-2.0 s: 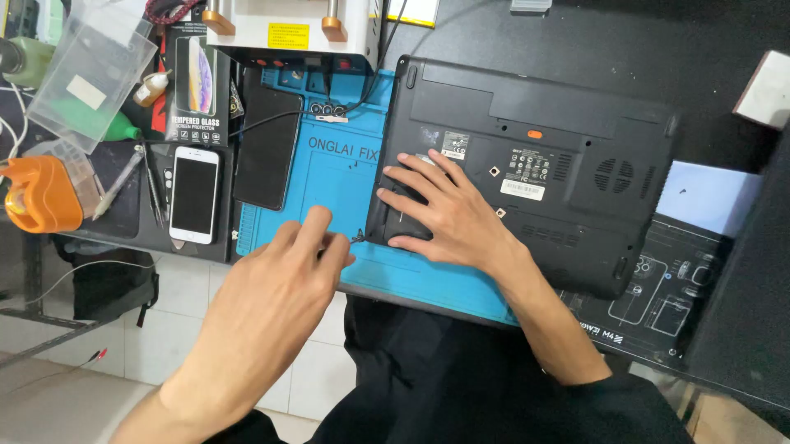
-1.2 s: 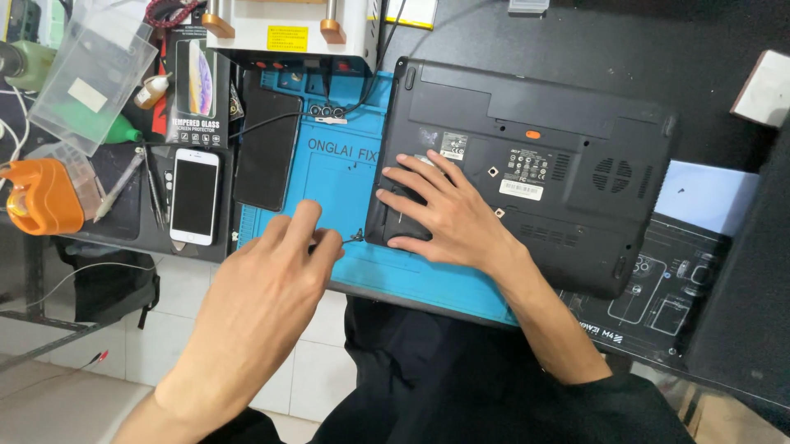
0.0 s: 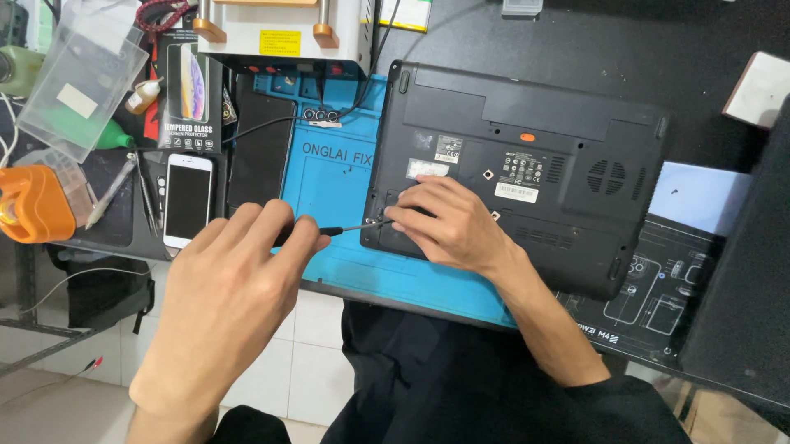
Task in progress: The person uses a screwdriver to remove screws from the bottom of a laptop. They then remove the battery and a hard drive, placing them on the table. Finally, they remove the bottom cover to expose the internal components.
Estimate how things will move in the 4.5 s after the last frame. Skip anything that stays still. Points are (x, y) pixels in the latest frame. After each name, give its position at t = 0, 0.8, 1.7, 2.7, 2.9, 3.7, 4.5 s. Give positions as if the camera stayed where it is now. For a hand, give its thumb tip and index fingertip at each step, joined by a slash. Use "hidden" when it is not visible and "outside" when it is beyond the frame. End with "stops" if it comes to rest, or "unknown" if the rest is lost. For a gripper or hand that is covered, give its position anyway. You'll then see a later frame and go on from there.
black-handled screwdriver: (333, 231) (372, 219) (472, 133) (440, 164) (437, 167) (386, 148) (384, 129)
left hand: (320, 251)/(302, 240) (351, 239)/(335, 217) (449, 145)/(437, 137) (410, 169)/(419, 153) (406, 173)/(411, 172) (362, 150)/(373, 163) (370, 146)/(379, 129)
right hand: (396, 227)/(389, 213) (440, 222)/(440, 181) (501, 189)/(556, 92) (555, 119)/(596, 90) (565, 116)/(603, 91) (616, 101)/(604, 87) (608, 103)/(595, 93)

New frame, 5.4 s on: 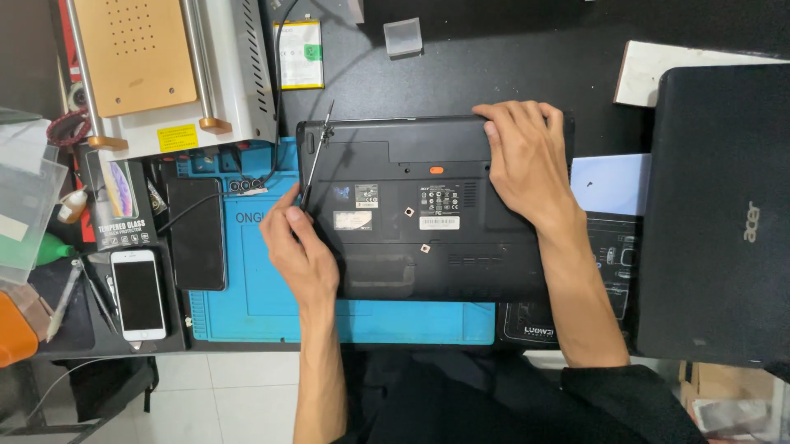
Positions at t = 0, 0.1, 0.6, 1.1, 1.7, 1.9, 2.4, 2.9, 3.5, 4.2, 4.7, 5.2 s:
black upside-down laptop: (436, 207) (435, 207) (432, 207) (431, 206) (431, 207) (431, 206) (433, 207) (432, 206) (420, 212) stops
black-handled screwdriver: (307, 189) (308, 190) (316, 190) (326, 191) (381, 198) (387, 199) (386, 201) (387, 200) (539, 105) (594, 89) hidden hidden
left hand: (294, 209)/(308, 212) (296, 209)/(308, 212) (304, 208)/(311, 218) (314, 208)/(318, 216) (356, 205)/(357, 211) (362, 206)/(362, 210) (361, 203)/(362, 210) (362, 204)/(362, 209) (529, 99)/(498, 100) (570, 102)/(575, 97) (596, 113)/(606, 98) (598, 114)/(625, 88)
right hand: (491, 124)/(478, 113) (491, 125)/(480, 114) (530, 106)/(533, 113) (536, 100)/(530, 112) (554, 99)/(545, 112) (560, 96)/(540, 113) (627, 97)/(540, 122) (629, 101)/(556, 117) (638, 93)/(550, 97) (632, 88)/(547, 93) (630, 87)/(554, 86) (625, 91)/(562, 77)

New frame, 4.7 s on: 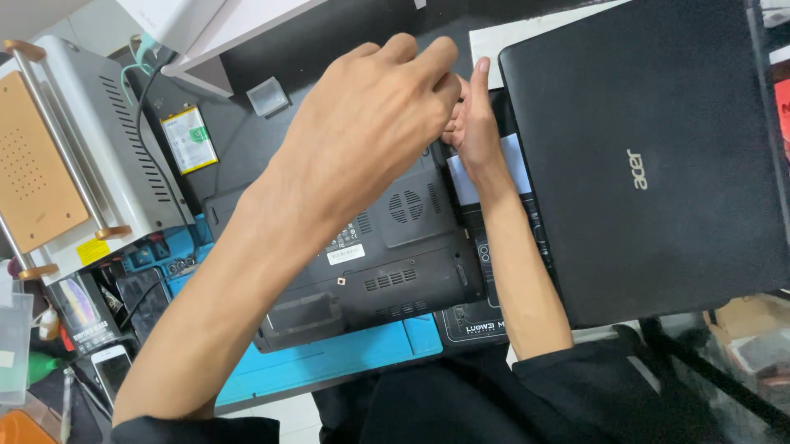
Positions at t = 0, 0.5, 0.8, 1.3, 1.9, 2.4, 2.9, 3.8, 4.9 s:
black-handled screwdriver: hidden hidden hidden hidden hidden hidden hidden (297, 142) (300, 178)
left hand: (415, 116)/(416, 100) (420, 115)/(432, 85) (439, 102)/(437, 77) (411, 108)/(411, 91) (405, 109)/(406, 93) (409, 110)/(415, 92) (405, 109)/(406, 88) (266, 146)/(256, 152) (278, 187)/(272, 185)
right hand: (489, 62)/(427, 82) (489, 66)/(434, 71) (491, 65)/(434, 62) (487, 61)/(424, 69) (485, 64)/(424, 71) (481, 65)/(420, 75) (493, 65)/(434, 81) (408, 124)/(400, 115) (396, 139)/(387, 129)

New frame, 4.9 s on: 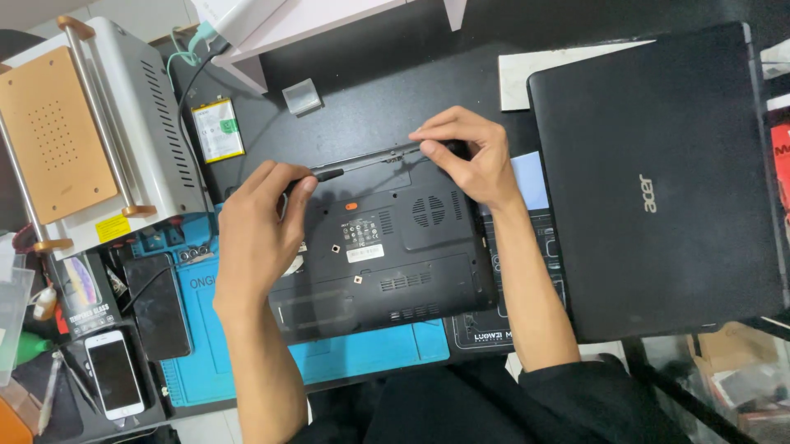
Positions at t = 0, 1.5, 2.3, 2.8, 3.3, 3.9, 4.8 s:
black upside-down laptop: (363, 242) (360, 242) (353, 240) (356, 234) (352, 237) (348, 238) (335, 242)
black-handled screwdriver: (333, 174) (344, 181) (334, 211) (314, 228) (250, 259) (221, 268) (206, 265)
left hand: (313, 181)/(305, 178) (321, 186)/(315, 184) (308, 224)/(305, 218) (295, 238)/(301, 246) (230, 273)/(240, 272) (208, 286)/(236, 290) (193, 284)/(223, 286)
right hand: (424, 147)/(417, 137) (411, 164)/(402, 153) (437, 123)/(426, 115) (426, 131)/(425, 122) (422, 122)/(429, 121) (430, 122)/(442, 120) (434, 102)/(452, 108)

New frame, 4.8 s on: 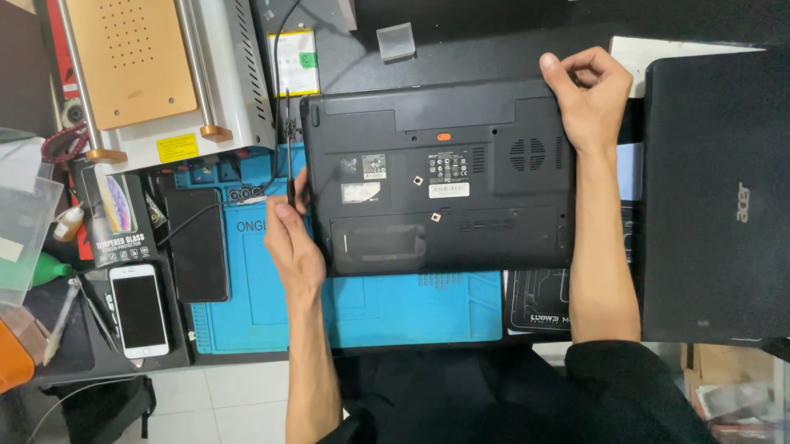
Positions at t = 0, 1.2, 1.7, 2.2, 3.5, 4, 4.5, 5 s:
black-handled screwdriver: (291, 185) (536, 265) (588, 257) hidden hidden hidden hidden (431, 173)
left hand: (279, 201)/(300, 213) (518, 275)/(515, 259) (551, 279)/(559, 268) (617, 302)/(612, 284) (592, 283)/(595, 269) (624, 292)/(644, 270) (587, 271)/(590, 249) (412, 182)/(406, 176)
right hand: (548, 61)/(560, 73) (537, 93)/(548, 69) (537, 92)/(547, 70) (537, 92)/(546, 71) (539, 92)/(546, 71) (538, 92)/(547, 71) (540, 92)/(548, 72) (546, 101)/(553, 80)

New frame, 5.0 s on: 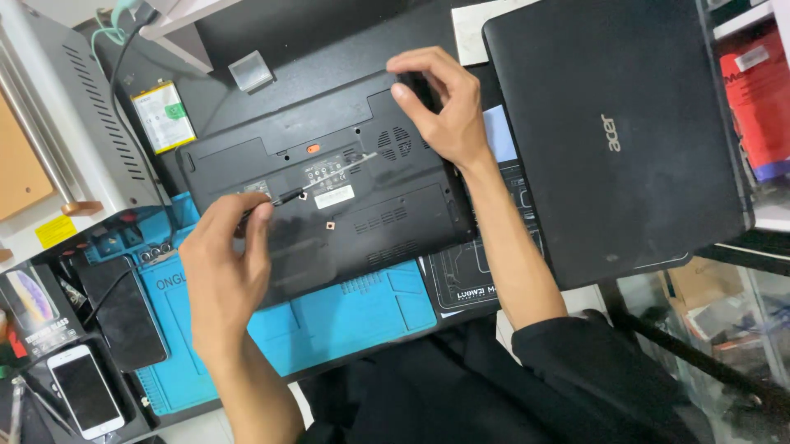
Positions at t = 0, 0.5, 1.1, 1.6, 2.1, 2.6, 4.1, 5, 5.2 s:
black upside-down laptop: (326, 186) (320, 183) (320, 183) (320, 183) (320, 183) (344, 178) (354, 171) stops
black-handled screwdriver: (294, 194) (281, 202) (290, 205) (287, 210) (288, 228) (203, 261) (199, 327) (192, 323) (184, 326)
left hand: (274, 208)/(269, 204) (255, 210)/(255, 208) (266, 218)/(265, 215) (271, 224)/(264, 219) (272, 240)/(267, 238) (196, 282)/(207, 278) (196, 347)/(194, 350) (201, 333)/(180, 338) (216, 303)/(206, 294)
right hand: (398, 90)/(394, 70) (367, 158)/(363, 145) (358, 164)/(356, 154) (356, 167)/(354, 156) (356, 190)/(351, 170) (397, 89)/(411, 42) (412, 81)/(426, 44) stops

